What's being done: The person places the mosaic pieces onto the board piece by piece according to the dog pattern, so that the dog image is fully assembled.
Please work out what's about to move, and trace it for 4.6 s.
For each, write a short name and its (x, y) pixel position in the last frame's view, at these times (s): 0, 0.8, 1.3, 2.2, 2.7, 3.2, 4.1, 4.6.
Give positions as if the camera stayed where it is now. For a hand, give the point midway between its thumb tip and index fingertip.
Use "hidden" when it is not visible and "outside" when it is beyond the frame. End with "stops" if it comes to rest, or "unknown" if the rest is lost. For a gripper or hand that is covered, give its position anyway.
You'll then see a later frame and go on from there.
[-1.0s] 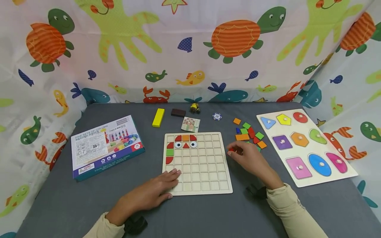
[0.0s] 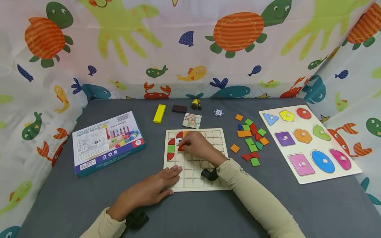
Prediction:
red quarter-circle tile: (246, 157) (246, 157) (247, 156) (247, 155) (239, 152) (216, 150) (179, 156) (179, 156)
right hand: (183, 146) (181, 146) (211, 144) (243, 158) (235, 153) (216, 151) (180, 156) (180, 154)

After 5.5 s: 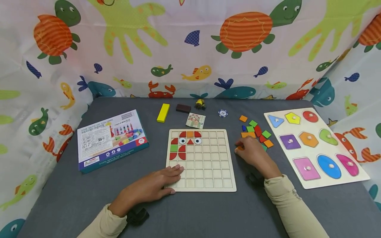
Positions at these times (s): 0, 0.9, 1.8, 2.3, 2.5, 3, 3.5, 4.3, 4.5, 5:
orange square tile: (237, 149) (189, 156) stops
red quarter-circle tile: (263, 159) (263, 159) (258, 158) (256, 157) (248, 150) (209, 145) (198, 149) stops
right hand: (235, 146) (190, 153) (255, 153) (257, 156) (246, 149) (211, 142) (198, 147) (233, 136) (255, 130) (260, 136)

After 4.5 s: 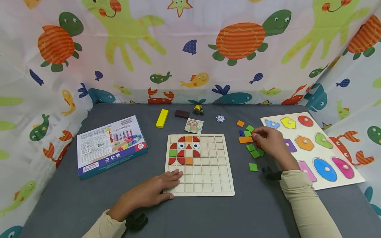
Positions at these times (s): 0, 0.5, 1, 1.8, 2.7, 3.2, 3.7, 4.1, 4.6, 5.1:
red quarter-circle tile: (258, 140) (257, 138) (258, 132) (210, 153) (196, 160) stops
green square tile: (253, 167) (253, 167) (253, 167) (253, 167) (253, 167) (252, 167) (252, 167) (232, 162) (192, 166) (188, 169)
right hand: (252, 134) (257, 140) (257, 132) (210, 150) (196, 159) (226, 156) (250, 166) (232, 162) (194, 163) (192, 167)

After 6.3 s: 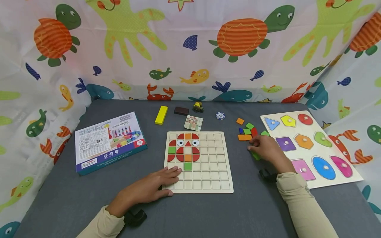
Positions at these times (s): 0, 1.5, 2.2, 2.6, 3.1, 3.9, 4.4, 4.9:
green square tile: (251, 147) (187, 175) stops
green square tile: (257, 156) (257, 156) (257, 156) (256, 157) (255, 157) (217, 160) (187, 181) (187, 185)
right hand: (249, 145) (187, 172) (224, 160) (252, 155) (255, 156) (218, 159) (189, 177) (187, 182)

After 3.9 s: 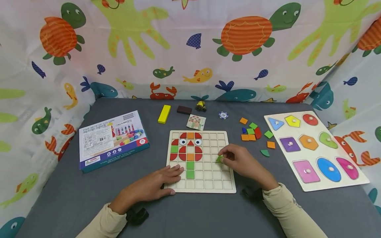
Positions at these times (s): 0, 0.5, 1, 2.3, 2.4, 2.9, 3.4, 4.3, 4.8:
green square tile: (220, 159) (190, 180) (189, 184) stops
orange square tile: (245, 138) (245, 138) (245, 138) (245, 137) (245, 138) (232, 145) (217, 154) (198, 165) (199, 166)
right hand: (220, 159) (191, 176) (190, 181) (243, 137) (243, 137) (234, 141) (216, 147) (199, 162) (211, 152)

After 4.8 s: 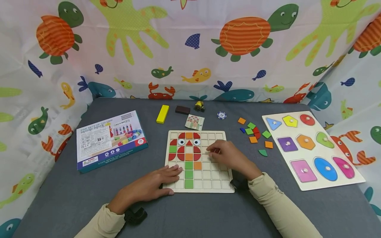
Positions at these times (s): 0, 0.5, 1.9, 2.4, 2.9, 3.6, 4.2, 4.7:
orange square tile: (254, 139) (253, 139) (211, 162) (198, 173) stops
red mosaic tile: (258, 136) (258, 136) (258, 136) (258, 136) (258, 136) (256, 132) (254, 137) (239, 135)
right hand: (209, 152) (244, 137) (211, 159) (197, 171) (203, 162) (253, 131) (252, 137) (234, 134)

